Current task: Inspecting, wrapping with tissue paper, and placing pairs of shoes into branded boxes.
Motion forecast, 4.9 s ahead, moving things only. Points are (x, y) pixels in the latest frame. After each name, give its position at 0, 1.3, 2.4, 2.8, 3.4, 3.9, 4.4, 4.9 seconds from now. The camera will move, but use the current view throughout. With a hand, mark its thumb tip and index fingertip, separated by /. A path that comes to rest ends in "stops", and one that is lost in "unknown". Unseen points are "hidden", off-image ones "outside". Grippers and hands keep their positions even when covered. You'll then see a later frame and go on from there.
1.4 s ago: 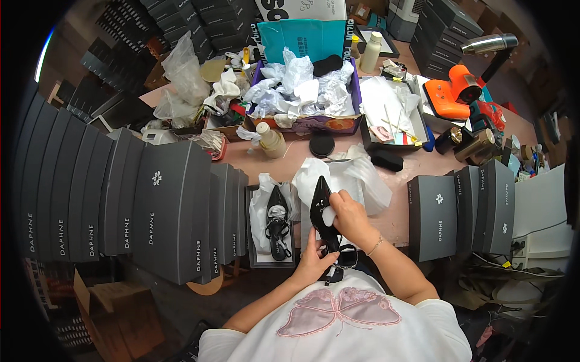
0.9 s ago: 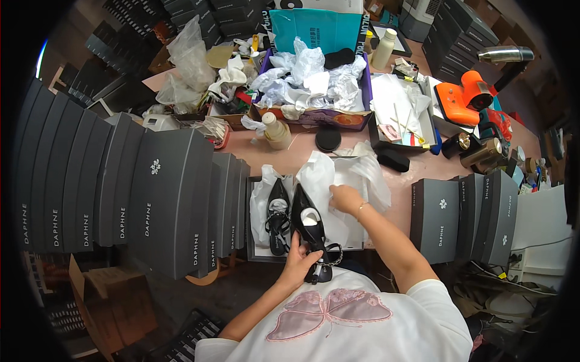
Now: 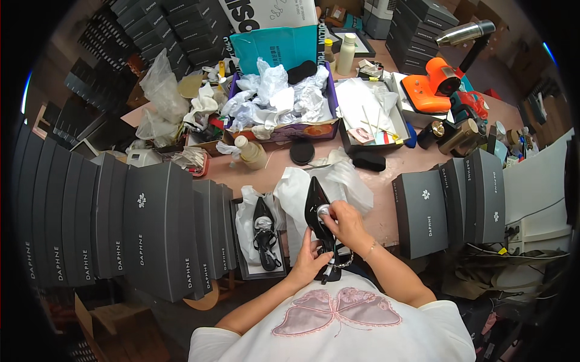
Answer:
black pointed slingback shoe: (320, 222) (324, 211) (332, 216) (332, 211) (317, 210) (300, 213) (291, 219) (282, 218)
black pointed slingback shoe: (265, 233) (266, 227) (302, 220) (280, 211) (242, 214) stops
white paper toe stuffing: (324, 212) (322, 201) (334, 197) (339, 195) hidden hidden (290, 202) (279, 206)
left hand: (330, 253)/(309, 225) (274, 245)/(257, 247) (294, 239)/(306, 244) (271, 235)/(273, 224) (318, 245)/(314, 243) (299, 252)/(303, 250) (278, 242)/(291, 251) (266, 237)/(273, 225)
right hand: (322, 220)/(329, 212) (325, 234)/(333, 210) (345, 232)/(335, 221) (345, 233)/(338, 213) (326, 235)/(321, 217) (314, 235)/(307, 221) (307, 243)/(299, 223) (309, 241)/(304, 216)

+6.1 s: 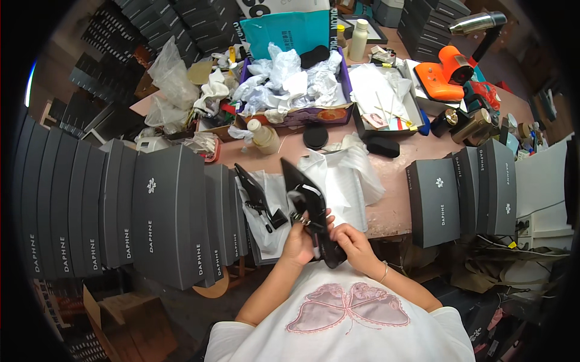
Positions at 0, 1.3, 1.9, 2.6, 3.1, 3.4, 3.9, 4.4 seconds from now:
black pointed slingback shoe: (309, 210) (381, 227) (305, 245) (382, 207) (369, 204) (382, 193) hidden hidden
white tissue shoe bag: (314, 174) (301, 193) (288, 227) (380, 199) (361, 198) (376, 188) (389, 195) (393, 190)
left hand: (309, 217)/(318, 210) (309, 215)/(306, 194) (303, 272)/(307, 252) (366, 266)/(386, 251) (313, 187)/(304, 177) (376, 241)/(376, 218) (391, 248)/(395, 236) (277, 221)/(260, 214)
right hand: (335, 236)/(334, 240) (409, 245)/(380, 234) (318, 272)/(313, 247) (387, 209)/(378, 201) (386, 213)/(378, 195) (388, 205)/(383, 197) (402, 219)/(396, 211) (392, 220)/(394, 208)

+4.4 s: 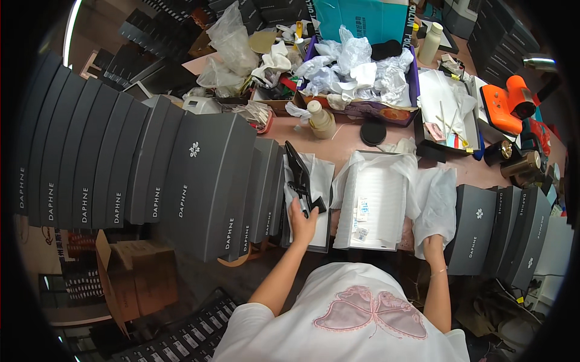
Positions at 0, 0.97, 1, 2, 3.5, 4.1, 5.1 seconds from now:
black pointed slingback shoe: (301, 181) (347, 225) (345, 221) (389, 207) (383, 227) (404, 199) (404, 181)
white tissue shoe bag: (313, 186) (313, 186) (313, 186) (305, 198) (369, 195) (395, 195) (400, 184)
left hand: (316, 208)/(301, 197) (323, 191)/(335, 188) (314, 189)/(327, 186) (305, 166)/(303, 166) (344, 212)/(364, 194) (390, 252)/(406, 245) (389, 253)/(389, 257)
right hand: (426, 236)/(431, 225) (392, 222)/(366, 232) (398, 226)/(372, 231) (402, 221)/(388, 213) (399, 213)/(379, 221) (398, 206)/(387, 195) (387, 218)/(390, 200)

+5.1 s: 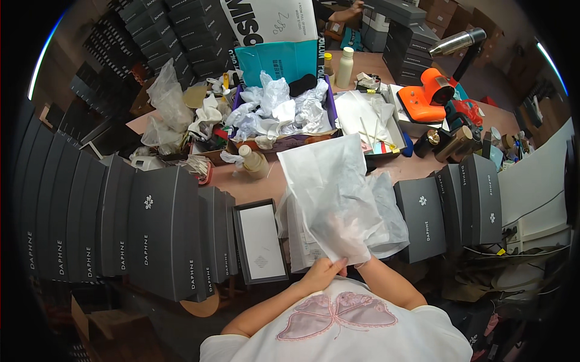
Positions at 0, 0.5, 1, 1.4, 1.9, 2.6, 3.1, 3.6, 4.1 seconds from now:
black pointed slingback shoe: (335, 195) (276, 188) hidden hidden hidden hidden hidden hidden hidden
white tissue shoe bag: (388, 215) (388, 215) (388, 215) (388, 215) (388, 215) (352, 205) (311, 240) (315, 223) (311, 219)
white tissue shoe bag: (331, 197) (273, 196) (313, 216) (311, 210) (316, 210) (312, 206) hidden hidden hidden
white foam liner sheet: (330, 194) (330, 194) (330, 194) (330, 194) (340, 208) (343, 208) (345, 208) (345, 208) (343, 212)
left hand: (344, 261)/(345, 265) (266, 225)/(278, 218) (291, 273)/(297, 274) (333, 268)/(331, 261) (324, 237)/(315, 222) (324, 221)/(341, 224) (266, 253)/(272, 219) (326, 232)/(306, 209) (321, 218)/(302, 208)
right hand: (333, 232)/(330, 216) (302, 271)/(293, 251) (322, 234)/(324, 214) (306, 240)/(310, 221) (409, 240)/(407, 225) (339, 239)/(326, 232) (342, 262)/(332, 239) (336, 252)/(333, 244) (326, 239)/(330, 219)

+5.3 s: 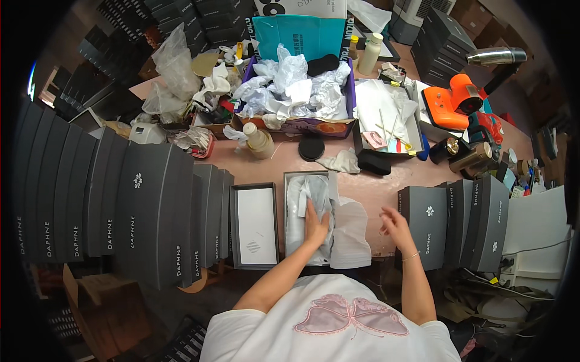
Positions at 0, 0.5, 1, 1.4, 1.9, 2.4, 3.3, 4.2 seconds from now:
grey shoebox base: (310, 219) (310, 219) (310, 219) (310, 219) (313, 216) (489, 236) (491, 230) (491, 230)
grey DAPHNE shoebox lid: (255, 225) (254, 226) (259, 226) (326, 224) (316, 213) (504, 237) (505, 231) (505, 231)
white foam liner sheet: (349, 233) (307, 215) (309, 214) (292, 194) hidden hidden hidden hidden
grey DAPHNE shoebox lid: (142, 213) (142, 213) (142, 213) (142, 213) (142, 213) (142, 213) (142, 213) (328, 226)
grey shoebox base: hidden hidden hidden hidden hidden hidden (152, 265) (328, 225)
left hand: (327, 212)/(307, 199) (275, 243)/(264, 233) (262, 264)/(261, 252) (304, 253)/(298, 235) (294, 244)/(294, 233) (470, 258)/(466, 231) (234, 274)/(210, 258) (305, 237)/(309, 235)
right hand: (379, 218)/(379, 207) (302, 247)/(302, 214) (296, 239)/(299, 205) (350, 219)/(348, 221) (330, 234)/(342, 210) (519, 246)/(509, 246) (433, 228)/(437, 202) (356, 226)/(355, 230)

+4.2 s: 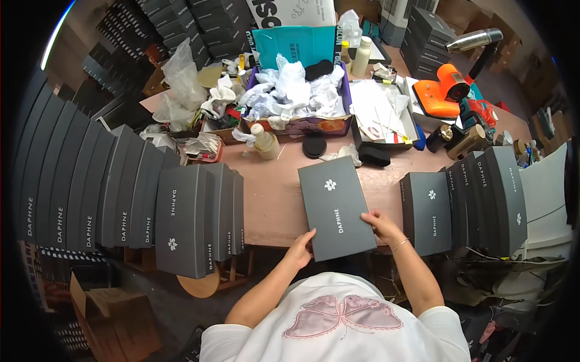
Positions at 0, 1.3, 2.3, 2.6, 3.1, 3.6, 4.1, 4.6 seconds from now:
grey DAPHNE shoebox lid: (336, 208) (265, 205) stops
white foam liner sheet: hidden (287, 205) (299, 189) stops
cream pointed slingback shoe: hidden hidden (299, 221) (304, 208) (345, 200) (309, 241) (304, 238) (308, 233)
white tissue shoe bag: hidden (330, 195) (299, 222) (282, 229) (275, 199) (262, 185) stops
left hand: (315, 228)/(319, 228) (314, 235)/(314, 213) (279, 208)/(291, 206) (269, 207)/(285, 208) (214, 189)/(227, 189) (301, 202)/(309, 200) (284, 224)/(310, 229) (287, 217)/(310, 221)
right hand: (363, 214)/(363, 219) (328, 231)/(332, 215) (303, 212)/(303, 198) (314, 215)/(312, 192) (346, 213)/(356, 199) (340, 233)/(341, 217) (298, 224)/(304, 219) (304, 226)/(305, 220)

